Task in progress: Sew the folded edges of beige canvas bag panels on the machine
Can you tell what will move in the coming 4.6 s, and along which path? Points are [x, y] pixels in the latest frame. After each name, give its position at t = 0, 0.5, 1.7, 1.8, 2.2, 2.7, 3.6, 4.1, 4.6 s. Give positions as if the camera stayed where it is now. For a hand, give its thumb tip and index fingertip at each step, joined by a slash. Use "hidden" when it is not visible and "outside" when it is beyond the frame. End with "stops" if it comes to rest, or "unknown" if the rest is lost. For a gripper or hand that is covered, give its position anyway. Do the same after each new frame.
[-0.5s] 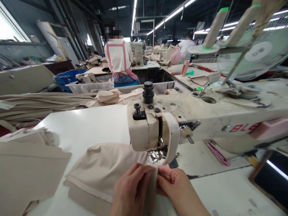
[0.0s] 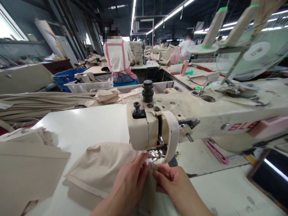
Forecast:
partly sewn beige canvas bag: [107, 171] [108, 169] [108, 163] [108, 162] [107, 165] [104, 161] [104, 159] stops
left hand: [148, 166]/[153, 165] [145, 162]/[145, 166] unknown
right hand: [150, 172]/[146, 172] [156, 178]/[149, 165] [163, 176]/[150, 165] [165, 179]/[150, 168] [164, 190]/[148, 177] [164, 180]/[149, 169] [167, 180]/[151, 165] [169, 178]/[152, 163] [168, 172]/[153, 160]

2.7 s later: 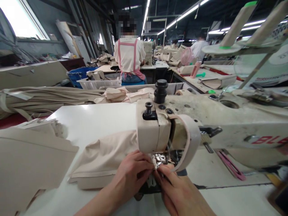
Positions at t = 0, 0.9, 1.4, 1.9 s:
left hand: [151, 169]/[157, 173] [149, 163]/[153, 167] [149, 166]/[154, 170] [148, 156]/[151, 162]
right hand: [168, 187]/[152, 173] [171, 187]/[155, 169] [173, 185]/[156, 167] [173, 178]/[157, 163]

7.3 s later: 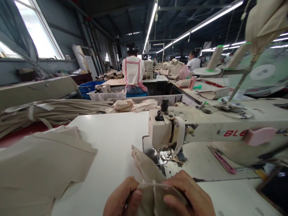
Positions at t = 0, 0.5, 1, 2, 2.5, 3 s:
partly sewn beige canvas bag: hidden [134, 190] [138, 188] [141, 172] [136, 167] [133, 156]

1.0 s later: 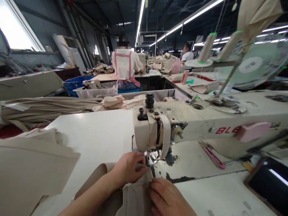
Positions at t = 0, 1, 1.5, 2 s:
partly sewn beige canvas bag: [124, 195] [128, 177] [125, 169] [121, 159]
right hand: [153, 200]/[149, 195] [156, 180]/[148, 177] [160, 181]/[147, 170] [161, 180]/[147, 170]

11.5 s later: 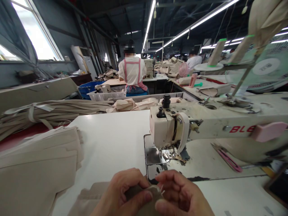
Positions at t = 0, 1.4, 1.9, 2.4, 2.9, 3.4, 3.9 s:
flat beige canvas panel: [126, 201] [136, 174] [135, 174] [130, 172] [127, 177] stops

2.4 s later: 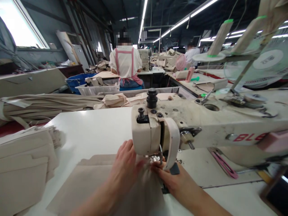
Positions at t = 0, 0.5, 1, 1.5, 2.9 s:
flat beige canvas panel: [108, 187] [105, 193] [106, 194] [106, 194] [128, 194]
right hand: [155, 168]/[147, 173] [162, 204]/[158, 179] [157, 214]/[157, 178] [160, 202]/[151, 204] [156, 211]/[151, 191]

